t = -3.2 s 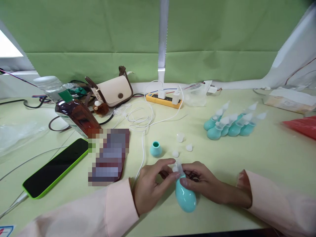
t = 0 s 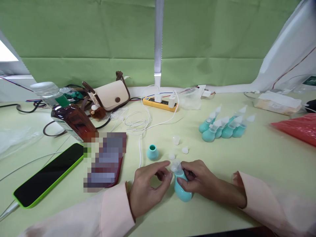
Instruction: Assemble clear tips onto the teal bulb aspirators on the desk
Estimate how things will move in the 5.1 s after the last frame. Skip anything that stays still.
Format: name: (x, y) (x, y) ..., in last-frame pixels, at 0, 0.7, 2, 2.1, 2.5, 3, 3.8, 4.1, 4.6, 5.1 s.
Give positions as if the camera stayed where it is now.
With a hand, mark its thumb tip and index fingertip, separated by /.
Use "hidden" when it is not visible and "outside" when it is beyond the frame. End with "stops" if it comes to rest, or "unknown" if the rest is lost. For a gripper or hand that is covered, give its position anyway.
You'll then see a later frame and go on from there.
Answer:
teal aspirator bulb: (183, 188) (184, 177) (195, 165) (194, 165) (187, 187) (193, 189) (188, 161) (183, 160) stops
teal aspirator with clear tip: (204, 126) (204, 126) (204, 126) (204, 126) (204, 126) (204, 126) (204, 126) (204, 126) (204, 126) (198, 123)
clear plastic connector tube: (177, 168) (183, 157) (184, 160) (184, 159) (174, 185) (180, 195) (169, 167) (168, 165) (164, 163) (164, 163)
left hand: (169, 176)/(172, 165) (167, 176)/(170, 180) (164, 169)/(170, 168) (165, 171)/(168, 165) (183, 194)/(174, 188) (187, 202)/(180, 202) (166, 172)/(169, 162) (166, 171)/(167, 166) (177, 196)/(183, 189) (178, 198)/(185, 185)
right hand: (179, 179)/(190, 180) (182, 170)/(193, 174) (184, 167)/(183, 163) (183, 167)/(183, 164) (182, 190)/(178, 187) (189, 212)/(184, 199) (185, 163)/(183, 156) (183, 164)/(181, 152) (217, 122)/(232, 106) (204, 130)/(209, 120)

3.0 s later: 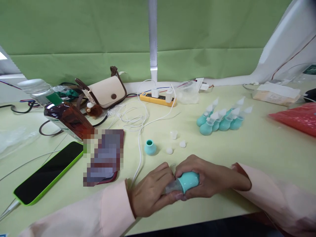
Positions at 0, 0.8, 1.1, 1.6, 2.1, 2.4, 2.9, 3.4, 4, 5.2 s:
teal aspirator bulb: (189, 181) (184, 155) (180, 154) (180, 155) (180, 155) (179, 148) (176, 143) (173, 132) stops
teal aspirator bulb: (150, 147) (150, 147) (150, 147) (150, 147) (150, 147) (150, 147) (146, 141) (150, 129) stops
teal aspirator with clear tip: (202, 119) (202, 119) (202, 119) (202, 119) (194, 117) (189, 118) stops
clear plastic connector tube: (173, 187) (165, 161) (164, 159) (159, 157) (159, 157) (159, 157) (156, 150) (152, 148) (152, 140) (152, 140)
clear plastic connector tube: hidden hidden hidden (210, 120) (212, 121) (199, 124) (181, 164) (179, 146) (169, 165) (168, 178)
translucent white nozzle tip: hidden hidden hidden hidden (214, 119) (197, 121) (176, 168) (173, 149) (163, 166) (157, 145)
left hand: (182, 194)/(177, 194) (163, 166)/(167, 157) (164, 165)/(165, 160) (174, 188)/(180, 182) (176, 190)/(182, 178) (171, 186)/(178, 172) (169, 178)/(175, 165) (162, 167)/(163, 166) (171, 173)/(165, 169) (177, 183)/(169, 174)
right hand: (185, 203)/(180, 191) (181, 157)/(179, 149) (180, 157)/(178, 146) (213, 115)/(228, 97) (201, 123)/(206, 113) (194, 127)/(194, 120) (181, 159)/(171, 156) (182, 143)/(171, 140) (175, 162)/(174, 164) (174, 172)/(171, 170)

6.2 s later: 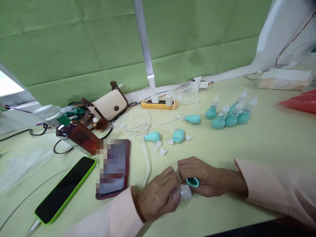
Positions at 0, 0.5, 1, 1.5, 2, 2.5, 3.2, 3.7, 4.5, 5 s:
teal aspirator bulb: (193, 182) (188, 155) (184, 157) stops
clear plastic connector tube: (182, 192) (176, 169) (175, 166) (171, 166) (172, 168) (172, 168) (168, 165) (164, 160) (164, 159) (166, 159)
left hand: (182, 192)/(183, 195) (175, 174)/(177, 166) (173, 172)/(179, 162) (173, 171)/(173, 165) (173, 172)/(177, 168) (172, 171)/(174, 170) (168, 167)/(171, 165) (165, 164)/(168, 156) (162, 167)/(167, 164) (164, 167)/(170, 166)
right hand: (185, 184)/(190, 189) (185, 159)/(183, 154) (185, 163)/(179, 161) (180, 172)/(176, 166) (180, 171)/(177, 171) (180, 170)/(178, 173) (182, 156)/(182, 158) (181, 147)/(181, 150) (179, 148)/(179, 151) (177, 138)/(172, 125)

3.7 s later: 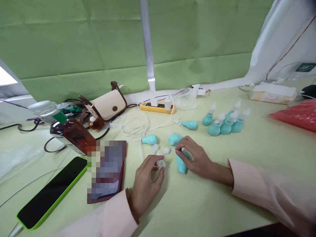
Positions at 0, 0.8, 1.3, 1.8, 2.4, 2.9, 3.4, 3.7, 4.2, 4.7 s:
teal aspirator bulb: (175, 139) (175, 139) (175, 139) (174, 140) (173, 138) (171, 137) (167, 135) stops
clear plastic connector tube: (161, 164) (161, 163) (163, 163) (164, 163) hidden hidden (171, 170) (174, 169) stops
left hand: (162, 168)/(166, 160) (159, 171)/(164, 168) (161, 171)/(167, 170) (163, 172)/(168, 169) (180, 198)/(193, 182) (179, 197)/(188, 179) (169, 176)/(171, 168) (167, 177)/(173, 167) (164, 173)/(172, 170) (165, 171)/(170, 170)
right hand: (179, 152)/(179, 154) (176, 153)/(176, 155) (175, 143)/(170, 129) (175, 142)/(170, 135) (168, 142)/(159, 136) (165, 140)/(166, 141) (174, 176)/(180, 179) (174, 178)/(171, 165) (174, 173)/(174, 166) (177, 171)/(173, 166)

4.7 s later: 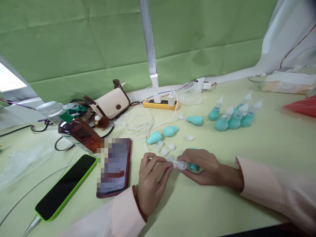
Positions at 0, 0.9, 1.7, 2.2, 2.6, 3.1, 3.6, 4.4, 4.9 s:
left hand: (171, 167)/(175, 167) (169, 167)/(172, 172) (172, 170)/(176, 174) (171, 170)/(176, 171) (170, 170)/(174, 173) (172, 172)/(175, 174) (172, 171)/(176, 173) (170, 172)/(176, 174) (169, 172)/(174, 175)

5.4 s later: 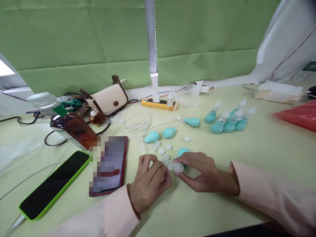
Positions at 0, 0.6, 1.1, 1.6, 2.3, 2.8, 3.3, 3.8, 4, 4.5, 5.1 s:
teal aspirator with clear tip: (192, 122) (192, 122) (192, 122) (192, 122) (192, 122) (192, 122) (192, 122) (191, 120) (193, 115) (190, 167) (188, 181)
clear plastic connector tube: (177, 167) (178, 165) (178, 163) (182, 153) (182, 136) stops
left hand: (164, 170)/(168, 175) (168, 169)/(174, 168) (170, 169)/(174, 170) (168, 170)/(170, 173) (166, 169)/(172, 168) (165, 170)/(172, 169) (167, 171)/(173, 168) (168, 172)/(174, 169) (167, 172)/(174, 167) (173, 173)/(171, 157) (175, 179)/(170, 179)
right hand: (178, 171)/(176, 165) (179, 169)/(175, 163) (179, 167)/(178, 161) (180, 159)/(182, 153) (182, 140)/(178, 133) (205, 115)/(205, 110) (204, 115)/(202, 108) (192, 125)/(187, 122) (194, 125)/(190, 120) (198, 174)/(192, 178) (181, 189)/(181, 181)

